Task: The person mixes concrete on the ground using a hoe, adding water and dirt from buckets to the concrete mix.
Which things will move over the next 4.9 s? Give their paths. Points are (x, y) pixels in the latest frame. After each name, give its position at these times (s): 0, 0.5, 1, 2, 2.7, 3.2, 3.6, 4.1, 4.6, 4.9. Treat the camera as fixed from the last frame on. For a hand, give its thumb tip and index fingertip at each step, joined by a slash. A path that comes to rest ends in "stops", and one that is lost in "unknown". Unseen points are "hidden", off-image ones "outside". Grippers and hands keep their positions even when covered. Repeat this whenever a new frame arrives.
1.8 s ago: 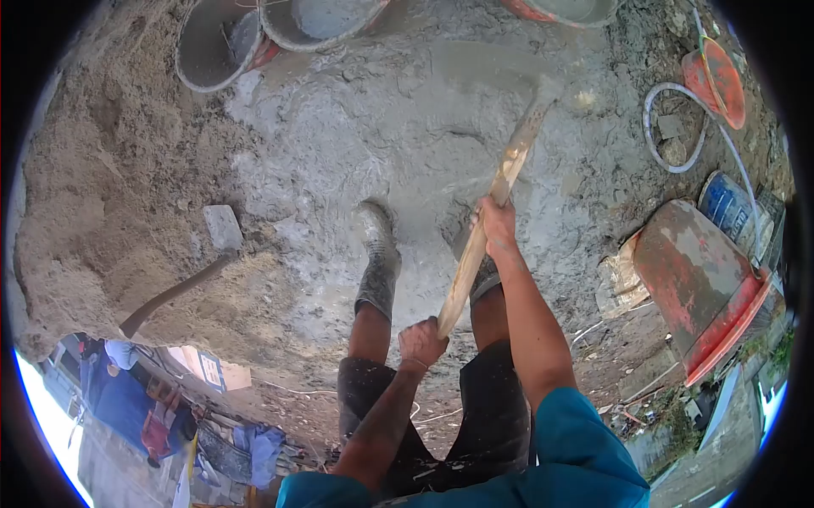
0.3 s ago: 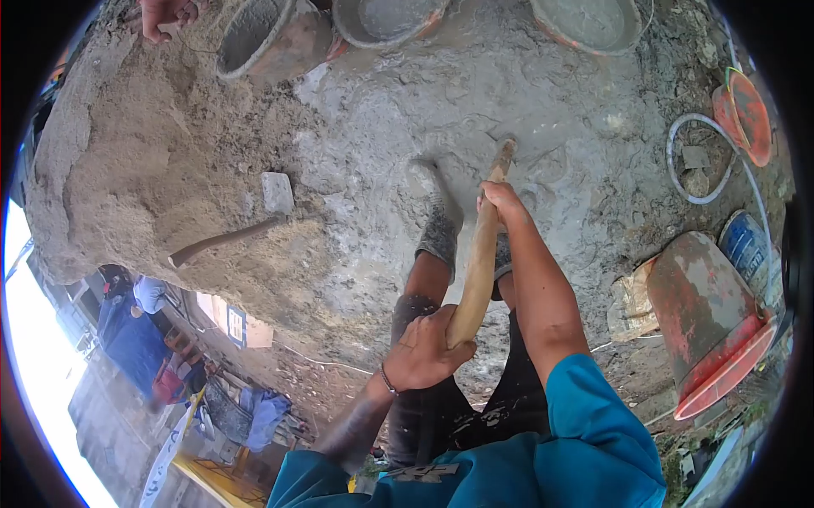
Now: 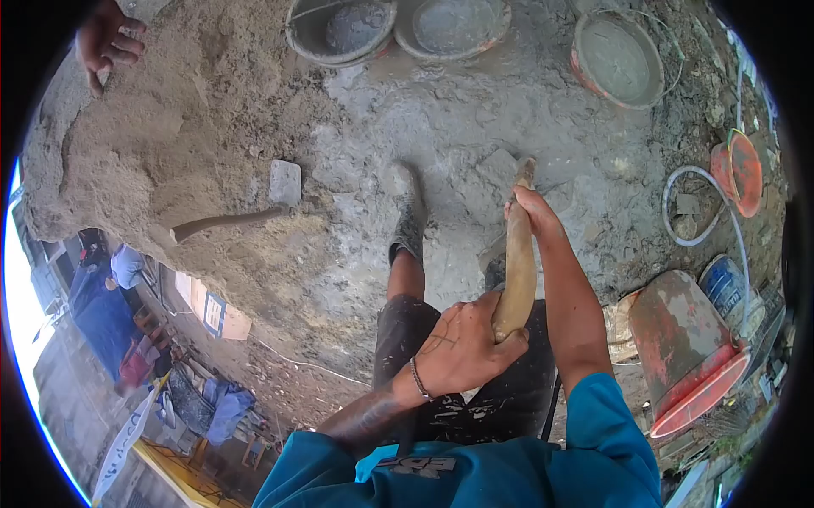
hoe with light wooden handle: (520, 222) (428, 130) (147, 83) (481, 263) (471, 233) (491, 239) (329, 102) (346, 56) (502, 306) (494, 291)
left hand: (522, 332)/(502, 310) (207, 502)/(215, 347) (87, 296)/(89, 236) (369, 380)/(374, 364) (419, 358)/(419, 352) (484, 381)/(464, 362) (120, 330)/(130, 279) (237, 134)/(240, 125) (407, 371)/(410, 355) (422, 348)/(420, 345)
right hand: (514, 185)/(514, 195) (478, 92)/(476, 111) outside (504, 242)/(508, 244) (459, 228)/(479, 224) (496, 202)/(491, 208) (442, 79)/(447, 92) (341, 40)/(361, 40) (519, 283)/(520, 286) (493, 281)/(498, 286)

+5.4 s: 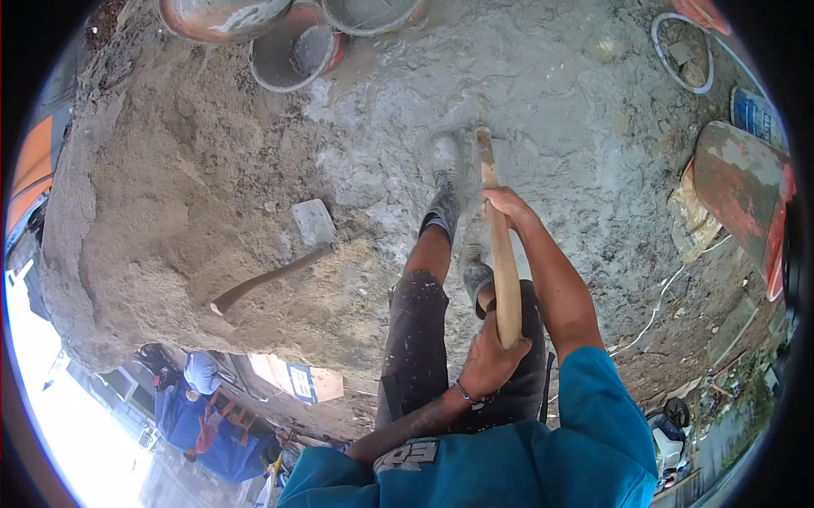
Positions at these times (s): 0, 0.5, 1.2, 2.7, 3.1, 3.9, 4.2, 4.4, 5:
hoe with light wooden handle: (495, 211) (429, 116) (268, 42) (301, 48) (235, 32) (491, 96) (429, 114) (410, 107) outside
left hand: (525, 338)/(507, 321) (318, 251)/(326, 215) (161, 128)/(173, 124) (126, 164)/(139, 125) (137, 135)/(136, 118) (376, 175)/(375, 158) (310, 202)/(309, 181) (312, 180)/(304, 160) unknown
right hand: (480, 194)/(482, 198) (459, 90)/(462, 102) (265, 25)/(289, 27) (390, 58)/(387, 61) (223, 29)/(244, 28) (516, 86)/(533, 94) (449, 107)/(476, 119) (430, 101)/(440, 109) outside

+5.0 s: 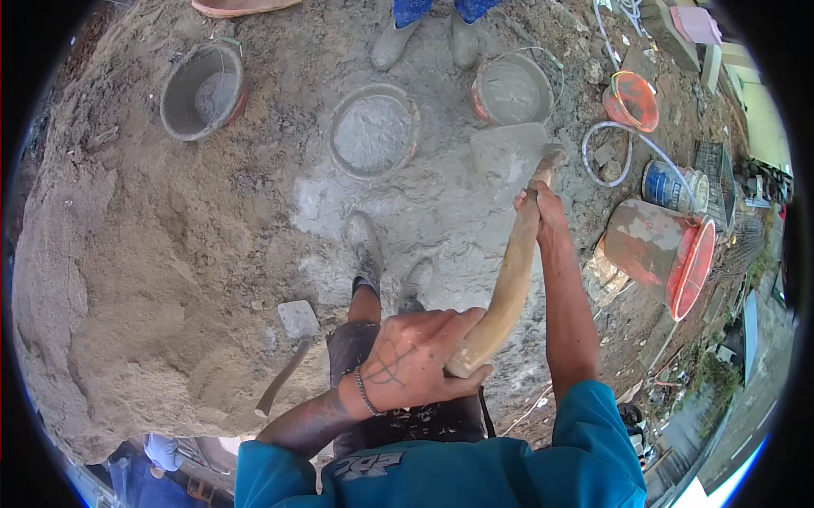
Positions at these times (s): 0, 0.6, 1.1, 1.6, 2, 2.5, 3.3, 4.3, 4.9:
hoe with light wooden handle: (528, 216) (530, 242) (465, 303) (463, 280) (443, 310) (496, 289) (481, 253) (503, 275) (494, 286)
left hand: (482, 362)/(477, 313) (437, 347)/(440, 325) (508, 403)/(496, 398) (536, 340)/(526, 337) (523, 346)/(515, 347) (574, 331)/(565, 328) (548, 321)/(538, 322) (540, 361)/(531, 357) (538, 366)/(538, 365)
right hand: (528, 183)/(526, 186) (541, 225)/(538, 224) (451, 305)/(453, 303) (471, 309)/(474, 298) (462, 342)/(460, 335) (517, 318)/(518, 311) (496, 289)/(502, 273) (510, 319)/(520, 307) (481, 285)/(487, 253)

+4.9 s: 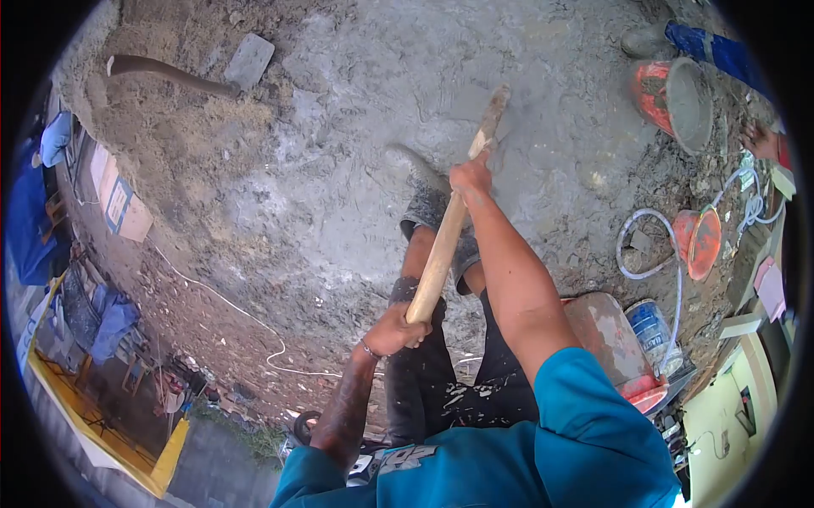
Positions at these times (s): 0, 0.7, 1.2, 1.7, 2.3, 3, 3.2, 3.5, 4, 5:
hoe with light wooden handle: (463, 193) (444, 225) (443, 212) (443, 212) (471, 201) (307, 29) (315, 32) (520, 180) (462, 233) (289, 49)
left hand: (429, 328)/(428, 328) (406, 321)/(400, 299) (277, 344)/(281, 348) (269, 332)/(270, 333) (480, 307)/(467, 294) (99, 145)/(107, 123) (142, 124)/(147, 108) (341, 315)/(343, 296) (421, 349)/(419, 349) (78, 96)/(91, 89)
right hand: (456, 171)/(497, 151) (457, 216)/(451, 216) (536, 443)/(532, 442) (471, 425)/(471, 421) (473, 168)/(462, 179) (298, 4)/(310, 12) (282, 5)/(298, 14) (516, 152)/(534, 157) (459, 212)/(477, 210) (271, 10)/(293, 23)

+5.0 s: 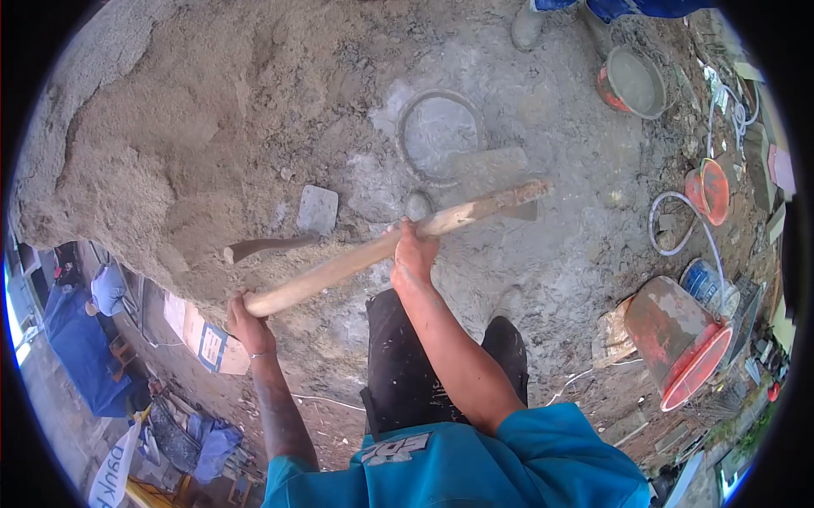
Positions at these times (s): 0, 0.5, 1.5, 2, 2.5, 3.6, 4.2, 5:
hoe with light wooden handle: (413, 232) (489, 280) (498, 292) (434, 248) (460, 255) (392, 327) (440, 350) (453, 389)
left hand: (235, 296)/(244, 287) (385, 331)/(378, 324) (504, 360)/(494, 342) (253, 308)/(266, 291) (348, 323)/(343, 315) (404, 413)/(397, 402) (459, 416)/(451, 413) (468, 440)/(464, 440)
right hand: (404, 218)/(416, 219) (496, 267)/(500, 270) (501, 266)/(499, 269) (441, 232)/(446, 234) (470, 232)/(472, 235) (379, 329)/(388, 320) (435, 356)/(442, 350) (448, 400)/(451, 393)

